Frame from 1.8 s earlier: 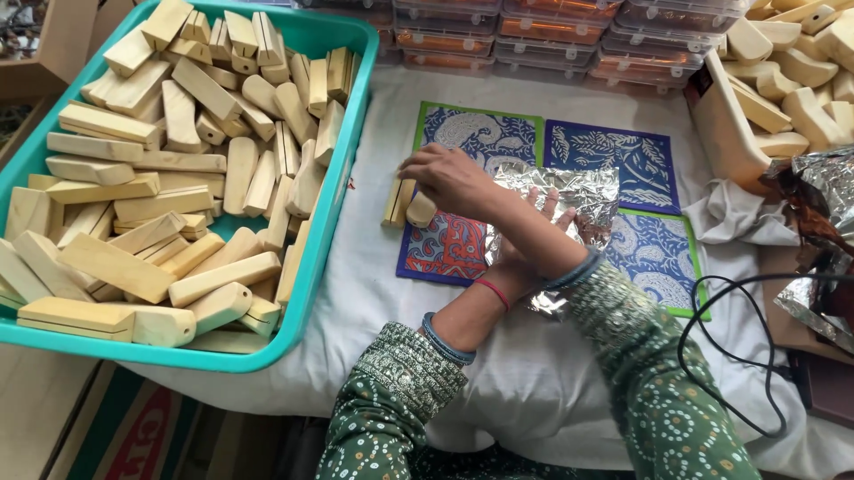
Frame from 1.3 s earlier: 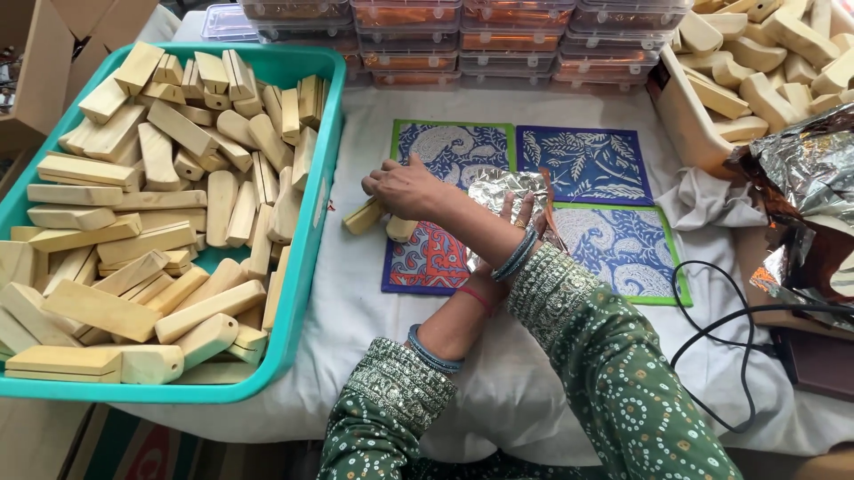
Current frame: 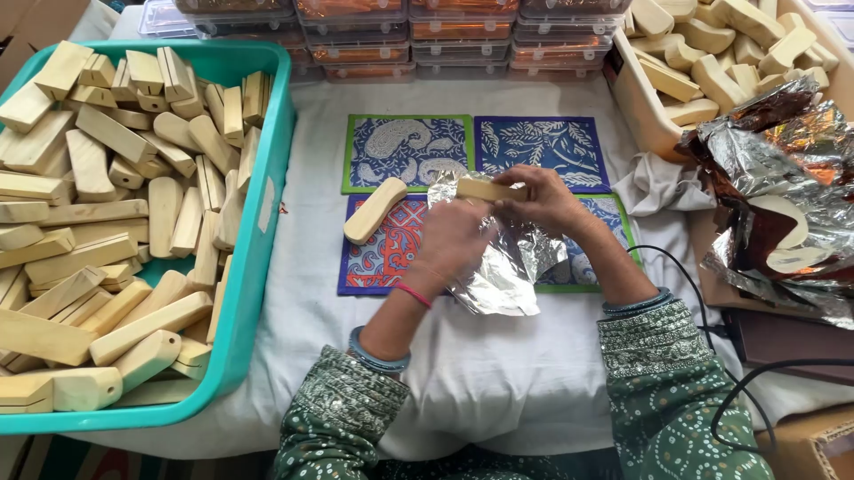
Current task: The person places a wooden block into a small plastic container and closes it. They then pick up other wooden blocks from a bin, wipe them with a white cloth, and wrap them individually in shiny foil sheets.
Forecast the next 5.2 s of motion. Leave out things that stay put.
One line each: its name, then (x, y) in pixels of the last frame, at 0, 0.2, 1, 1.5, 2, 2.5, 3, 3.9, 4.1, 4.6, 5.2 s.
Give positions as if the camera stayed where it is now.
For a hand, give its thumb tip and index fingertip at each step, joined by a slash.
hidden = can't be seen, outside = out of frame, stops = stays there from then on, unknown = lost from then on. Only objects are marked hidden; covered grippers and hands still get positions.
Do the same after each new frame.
grooved wooden block: (488, 191) (488, 201) (493, 198) (499, 195) (509, 178) (505, 182) (509, 190) hidden hidden hidden hidden
orange and silver foil sheet: (500, 253) (487, 251) (488, 250) (496, 246) (507, 228) (506, 235) (506, 226) (496, 220) (502, 223) (499, 222) (495, 211)
left hand: (501, 231)/(488, 215) (446, 185)/(441, 176) (471, 213)/(465, 189) (472, 209)/(475, 181) (485, 190)/(484, 159) (493, 198)/(491, 129) (474, 181)/(481, 182) (474, 174)/(457, 187) (489, 180)/(478, 161) (477, 191)/(478, 153) (460, 190)/(456, 153)
right hand: (498, 204)/(493, 181) (500, 206)/(493, 192) (517, 182)/(519, 159) (528, 165)/(529, 160) (543, 155)/(553, 146) (546, 186)/(544, 180) (552, 197)/(548, 189) (521, 188)/(524, 175) (522, 191)/(526, 175) stops

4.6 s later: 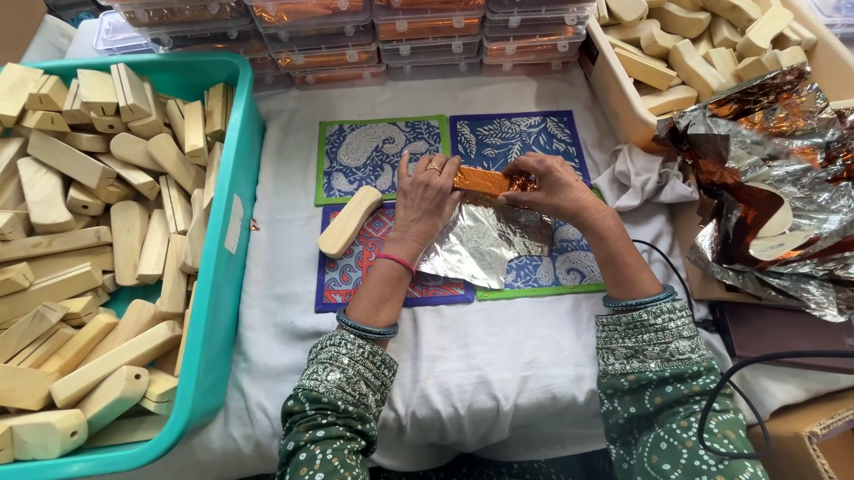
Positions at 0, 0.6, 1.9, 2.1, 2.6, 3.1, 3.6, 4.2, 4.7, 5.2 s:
left hand: (459, 196)/(458, 158) (442, 196)/(436, 159) (461, 184)/(468, 178) (460, 183)/(467, 178) (460, 187)/(466, 181) (457, 188)/(464, 179) (459, 200)/(435, 145) (438, 184)/(431, 177) (439, 176)/(437, 149) (458, 191)/(463, 179)
right hand: (500, 202)/(504, 175) (501, 199)/(508, 174) (516, 196)/(513, 166) (540, 193)/(530, 169) (531, 197)/(534, 189) (500, 194)/(500, 169) (500, 201)/(502, 173) (503, 206)/(503, 179) (503, 208)/(500, 180) (510, 201)/(507, 186)

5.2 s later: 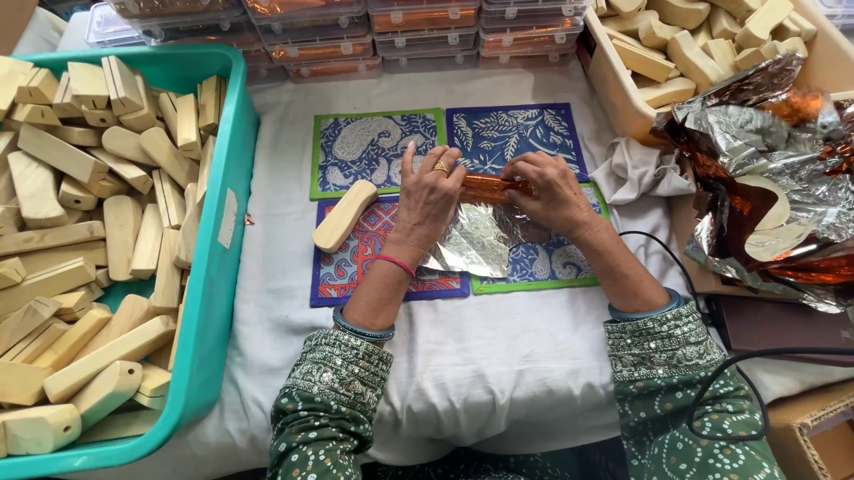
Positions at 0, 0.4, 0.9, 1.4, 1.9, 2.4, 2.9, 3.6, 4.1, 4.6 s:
left hand: (455, 183)/(459, 172) (457, 191)/(465, 174) (462, 190)/(453, 180) (465, 201)/(461, 182) (459, 197)/(464, 177) (465, 189)/(460, 170) (460, 209)/(462, 191) (461, 207)/(453, 201) (459, 216)/(454, 204) (457, 213)/(462, 177)
right hand: (506, 194)/(504, 178) (500, 193)/(503, 178) (500, 196)/(499, 183) (501, 206)/(496, 186) (496, 197)/(500, 184) (497, 206)/(493, 186) (495, 212)/(491, 194) (490, 219)/(483, 201) (492, 216)/(479, 205) (492, 216)/(479, 188)

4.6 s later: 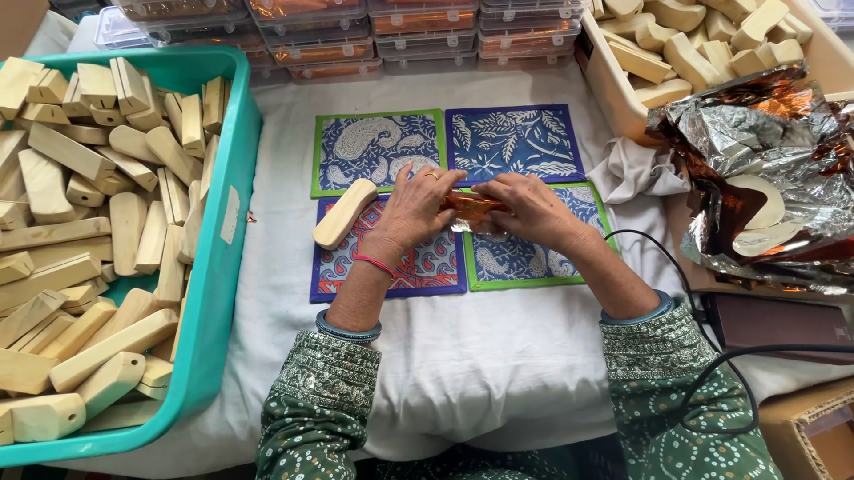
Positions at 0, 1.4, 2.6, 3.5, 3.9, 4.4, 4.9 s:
curved wooden block: (344, 212) (344, 212) (344, 212) (344, 212) (344, 212) (464, 200) (490, 194)
orange and silver foil sheet: (471, 212) (462, 229) (336, 155) (313, 169) (314, 169) (292, 199) (292, 199)
left hand: (455, 216)/(459, 180) (451, 231)/(450, 216) (329, 176)/(313, 182) (303, 185)/(281, 175) (310, 198)/(293, 179) (448, 209)/(452, 179) (476, 211)/(482, 174)
right hand: (488, 218)/(476, 191) (479, 240)/(469, 214) (492, 198)/(493, 163) (492, 202)/(488, 176) (491, 205)/(487, 180) (532, 156)/(532, 145) (811, 142)/(836, 111)

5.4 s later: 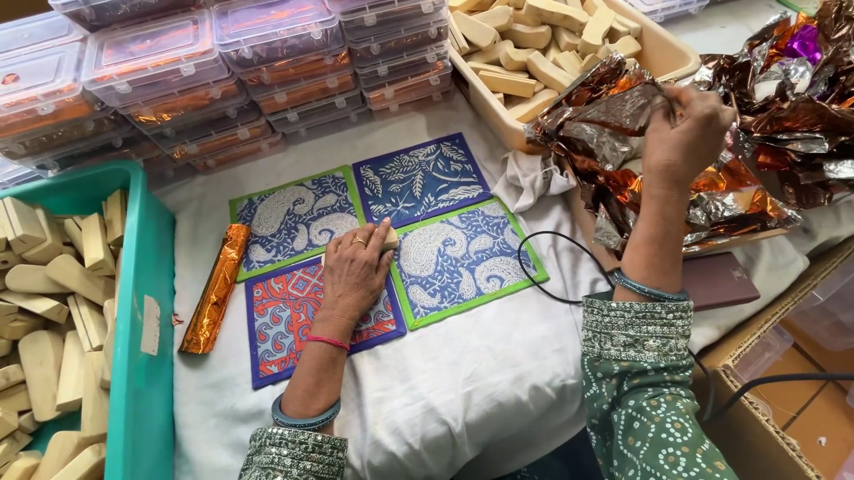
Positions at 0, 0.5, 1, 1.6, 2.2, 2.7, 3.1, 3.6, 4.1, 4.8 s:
curved wooden block: (388, 239) (387, 240) (382, 238) (306, 267) (306, 267) (306, 267) (306, 267) (304, 178) (284, 346) (380, 230)
orange and silver foil sheet: (617, 120) (601, 120) (620, 102) (405, 212) (426, 234) (418, 242) (437, 259) (417, 241) (406, 234) (426, 229)
left hand: (391, 254)/(387, 220) (391, 256)/(385, 221) (389, 253)/(383, 219) (314, 221)/(323, 207) (379, 262)/(380, 231) (401, 252)/(381, 211) (436, 274)/(414, 238) (432, 279)/(421, 239) (438, 284)/(431, 245) (436, 277)/(417, 240)
right hand: (657, 102)/(668, 98) (588, 169)/(586, 141) (676, 70)/(674, 73) (410, 272)/(398, 265) (435, 250)/(413, 246) (429, 307)/(418, 305) (401, 235)/(392, 223) (354, 180)/(349, 158) (335, 324)/(316, 307) (411, 224)/(411, 208)

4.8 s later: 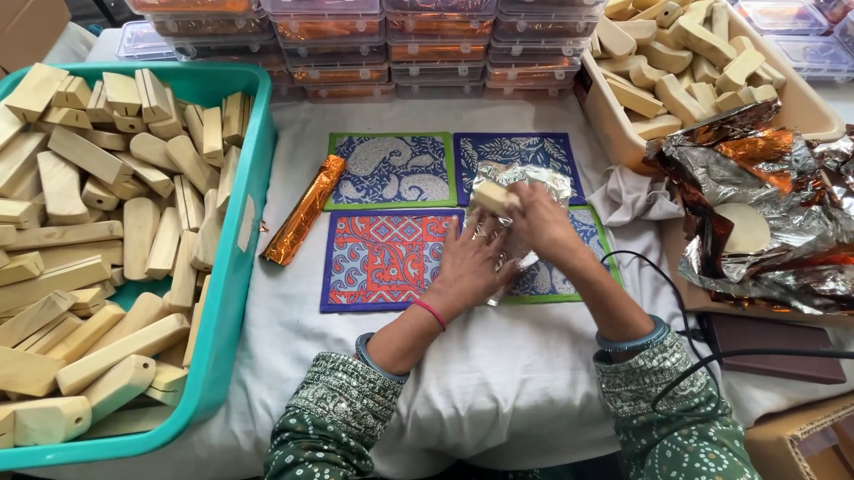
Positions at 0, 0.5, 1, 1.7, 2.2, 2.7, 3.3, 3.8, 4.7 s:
curved wooden block: (495, 199) (505, 201) (513, 201) (513, 202) (480, 209) stops
orange and silver foil sheet: (520, 213) (509, 238) (516, 246) (508, 252) (475, 258) (490, 257) (485, 252) stops
left hand: (516, 262)/(507, 222) (543, 294)/(527, 250) (499, 237)/(487, 220) (470, 220)/(462, 196) (436, 227)/(435, 207) (494, 258)/(479, 240) (516, 281)/(509, 255) stops
right hand: (506, 204)/(509, 190) (520, 213)/(511, 190) (519, 207)/(515, 185) (515, 219)/(516, 193) (486, 226)/(488, 201) (492, 225)/(492, 199) (489, 220)/(488, 195) (531, 169)/(531, 161) (497, 221)/(496, 194)

